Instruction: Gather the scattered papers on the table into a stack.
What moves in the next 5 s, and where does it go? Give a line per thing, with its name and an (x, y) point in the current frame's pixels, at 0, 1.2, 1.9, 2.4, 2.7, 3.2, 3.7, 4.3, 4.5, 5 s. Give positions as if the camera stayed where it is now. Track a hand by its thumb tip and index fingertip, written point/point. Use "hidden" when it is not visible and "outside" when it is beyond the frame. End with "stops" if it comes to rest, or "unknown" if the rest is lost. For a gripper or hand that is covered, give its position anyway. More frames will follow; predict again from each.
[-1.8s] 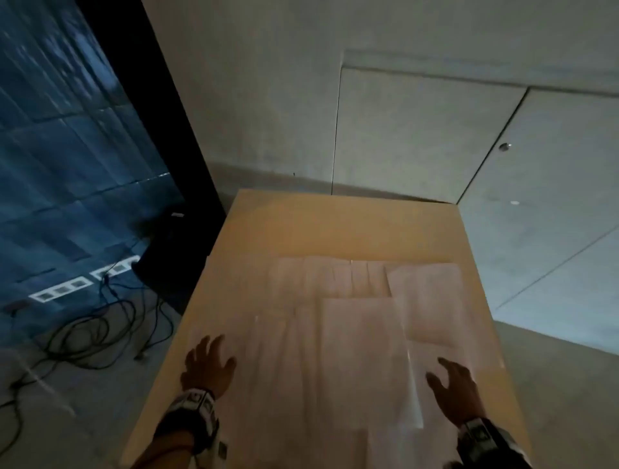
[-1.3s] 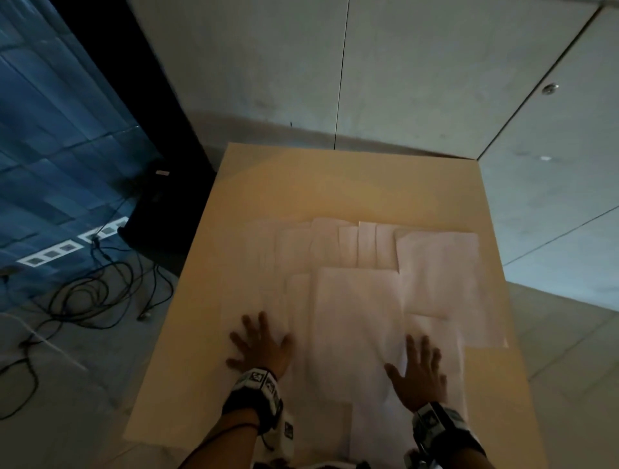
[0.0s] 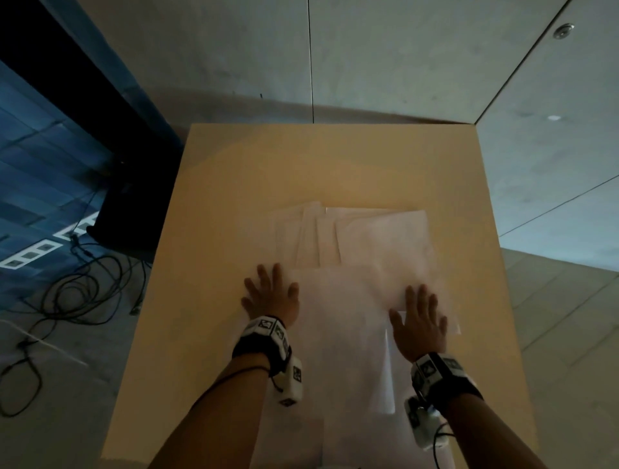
stack of white paper sheets: (345, 324) (348, 336) (358, 340) (358, 340) (357, 341) (358, 332) (358, 332) (361, 341) (363, 344) (365, 349)
left hand: (294, 284)/(276, 266) (307, 341)/(270, 316) (333, 376)/(298, 347) (346, 382)/(308, 347) (304, 317)/(272, 290) (330, 282)/(297, 261) (341, 302)/(303, 277) (330, 372)/(293, 341) (342, 375)/(304, 342) (316, 379)/(283, 350)
right hand: (393, 309)/(411, 286) (405, 353)/(431, 331) (392, 385)/(414, 355) (388, 390)/(406, 357) (419, 320)/(439, 297) (398, 300)/(417, 281) (391, 312)/(411, 291) (411, 386)/(431, 354) (402, 390)/(418, 355) (416, 393)/(430, 363)

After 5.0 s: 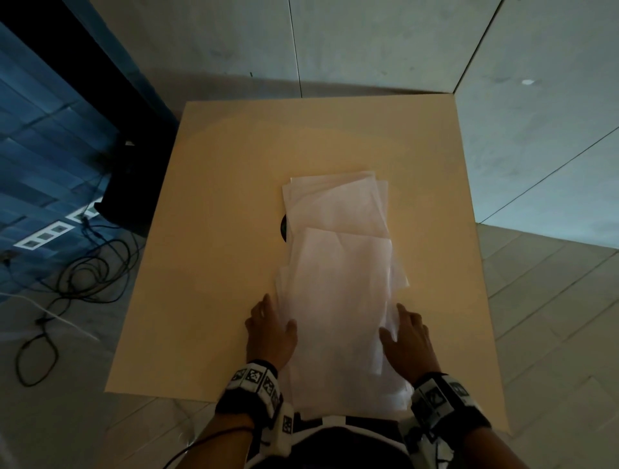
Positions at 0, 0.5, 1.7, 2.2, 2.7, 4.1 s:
left hand: (294, 320)/(265, 296) (304, 277)/(290, 266) (299, 256)/(284, 238) (317, 258)/(306, 235) (302, 296)/(286, 282) (298, 312)/(280, 301)
right hand: (383, 327)/(399, 305) (382, 270)/(394, 269) (385, 271)/(402, 264) (385, 275)/(399, 264) (386, 317)/(403, 310) (398, 306)/(416, 294)

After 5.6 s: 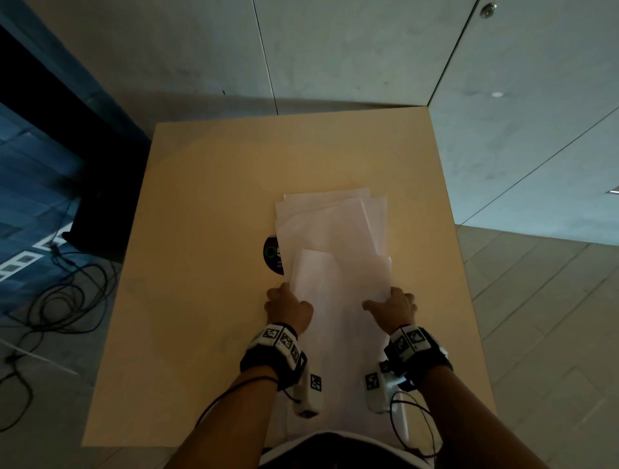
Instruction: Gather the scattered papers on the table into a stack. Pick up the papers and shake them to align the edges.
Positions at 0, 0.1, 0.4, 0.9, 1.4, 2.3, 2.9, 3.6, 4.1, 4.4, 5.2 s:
stack of white paper sheets: (337, 309) (337, 308) (336, 308) (332, 304) (336, 299) (311, 240) (303, 116) (343, 140) (329, 205) (334, 227) (328, 219)
left hand: (305, 303)/(289, 291) (306, 303)/(290, 291) (307, 304)/(290, 291) (306, 304)/(290, 291) (304, 304)/(290, 290) (310, 274)/(305, 255) (279, 225)/(271, 219) (277, 222)/(269, 217) (282, 240)/(262, 210) (283, 243)/(256, 206) (270, 239)/(262, 216)
right hand: (365, 303)/(387, 294) (364, 303)/(388, 294) (361, 299)/(385, 289) (349, 291)/(367, 285) (363, 303)/(359, 288) (381, 252)/(373, 246) (385, 211)/(384, 198) (375, 218)/(383, 203) (372, 245)/(385, 214) (367, 250)/(385, 216) (379, 230)/(381, 220)

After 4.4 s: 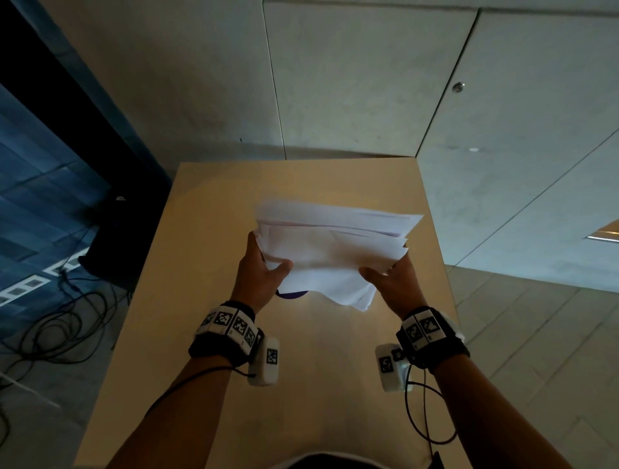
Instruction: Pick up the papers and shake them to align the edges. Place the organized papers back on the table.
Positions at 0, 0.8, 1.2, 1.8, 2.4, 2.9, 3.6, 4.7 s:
stack of white paper sheets: (334, 250) (329, 243) (328, 258) (331, 260) (330, 263) (342, 262) (329, 289) (320, 265)
left hand: (290, 261)/(268, 230) (278, 258)/(272, 239) (278, 262)/(271, 247) (282, 271)/(274, 258) (281, 274)/(277, 268) (286, 263)/(287, 255) (289, 258)/(304, 248) (269, 294)/(261, 281)
right hand: (362, 270)/(378, 242) (372, 252)/(374, 245) (373, 268)/(371, 267) (373, 277)/(370, 263) (373, 284)/(369, 284) (371, 295)/(370, 279) (366, 271)/(370, 275) (365, 291)/(372, 278)

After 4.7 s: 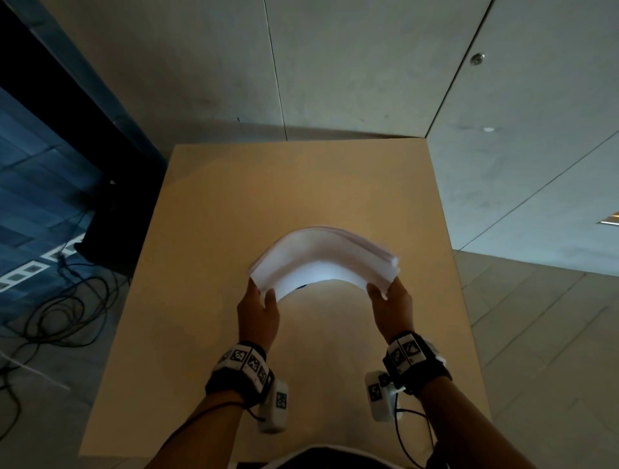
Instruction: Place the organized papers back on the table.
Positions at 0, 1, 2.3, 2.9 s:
stack of white paper sheets: (324, 256) (332, 260) (322, 305) (309, 289)
left hand: (271, 287)/(262, 274) (268, 286)/(269, 291) (279, 271)/(250, 233) (266, 275)/(269, 274)
right hand: (371, 284)/(378, 270) (379, 291)/(378, 288) (360, 289)/(353, 283) (335, 273)/(341, 266)

